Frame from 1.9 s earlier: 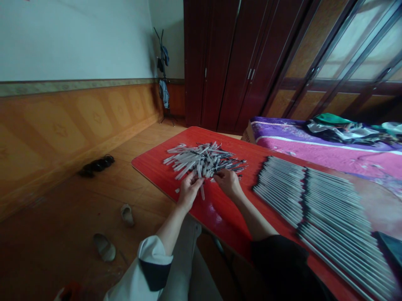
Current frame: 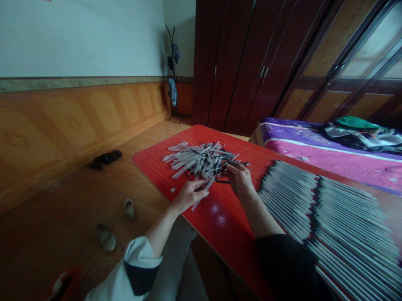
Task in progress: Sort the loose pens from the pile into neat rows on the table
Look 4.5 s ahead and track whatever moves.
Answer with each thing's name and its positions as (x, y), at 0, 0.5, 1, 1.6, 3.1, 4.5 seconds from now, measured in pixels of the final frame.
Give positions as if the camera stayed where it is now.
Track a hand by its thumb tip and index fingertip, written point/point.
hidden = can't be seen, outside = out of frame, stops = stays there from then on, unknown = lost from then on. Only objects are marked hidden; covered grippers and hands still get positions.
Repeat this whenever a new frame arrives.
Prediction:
right hand: (226, 165)/(228, 164) (215, 171)/(213, 161) (231, 170)/(226, 168) (232, 173)/(232, 175) (216, 177)/(215, 175) (216, 177)/(215, 178)

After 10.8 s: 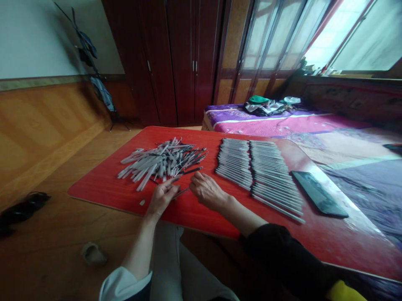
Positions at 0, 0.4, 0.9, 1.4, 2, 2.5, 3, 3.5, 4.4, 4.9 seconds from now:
translucent gray pen: (185, 191) (269, 213) (268, 208) (259, 211) (243, 205) (240, 205) (239, 206) (233, 201) (223, 202) (219, 199)
left hand: (180, 186)/(180, 179) (178, 185)/(178, 181) (177, 185)/(177, 181) (179, 180)/(182, 176) (166, 169)/(168, 168) (171, 176)/(172, 175) (172, 181)/(173, 178) (208, 198)/(209, 198) (212, 203)/(213, 202) (208, 200)/(208, 192)
right hand: (194, 190)/(195, 192) (289, 220)/(281, 221) (283, 213)/(281, 215) (277, 216)/(274, 219) (251, 209)/(248, 209) (244, 207)/(243, 206) (243, 207)/(242, 207) (232, 203)/(231, 204) (227, 207)/(225, 210) (225, 204)/(223, 207)

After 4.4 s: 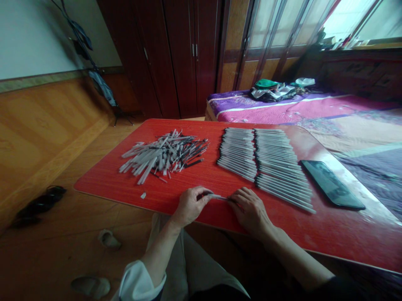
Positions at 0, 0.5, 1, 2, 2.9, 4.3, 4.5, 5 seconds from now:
translucent gray pen: (220, 197) (216, 195) (280, 197) (273, 200) stops
left hand: (212, 196)/(214, 195) (209, 193)/(209, 185) (209, 193)/(207, 180) (163, 174)/(165, 169) (175, 167)/(175, 167) (169, 161)/(168, 160) (167, 164)/(166, 161) (171, 174)/(169, 165)
right hand: (228, 199)/(227, 203) (227, 196)/(224, 200) (288, 203)/(281, 199) (252, 193)/(251, 190) (191, 166)/(186, 166) (190, 165)/(187, 164) (190, 164)/(188, 163) (190, 157)/(190, 155)

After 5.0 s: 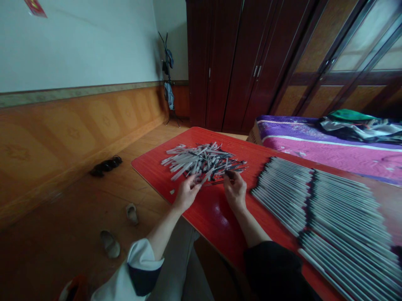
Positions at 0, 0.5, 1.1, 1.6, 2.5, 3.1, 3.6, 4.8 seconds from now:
translucent gray pen: (206, 177) (204, 182) (203, 183) (208, 184) (210, 183) (190, 175) (185, 172) (191, 176)
thin black pen refill: (231, 171) (220, 175) (211, 176) (232, 173) (221, 177) hidden hidden hidden
left hand: (201, 184)/(202, 174) (203, 186)/(211, 180) (201, 184)/(202, 180) (206, 189)/(208, 184) (206, 189)/(209, 185) (194, 176)/(196, 175) (186, 174)/(189, 175) (193, 177)/(195, 179)
right hand: (224, 174)/(224, 172) (218, 178)/(218, 172) (215, 184)/(214, 185) (234, 172)/(233, 172) (219, 176)/(218, 175) (206, 181)/(204, 184) (228, 170)/(227, 170) unknown

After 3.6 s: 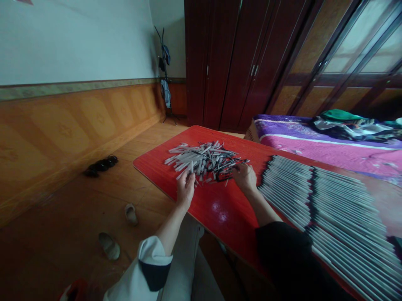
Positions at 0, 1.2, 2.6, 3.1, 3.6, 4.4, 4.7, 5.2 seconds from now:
translucent gray pen: (191, 171) (197, 175) (214, 183) stops
left hand: (193, 174)/(195, 174) (199, 177)/(201, 178) (210, 186)/(214, 180) stops

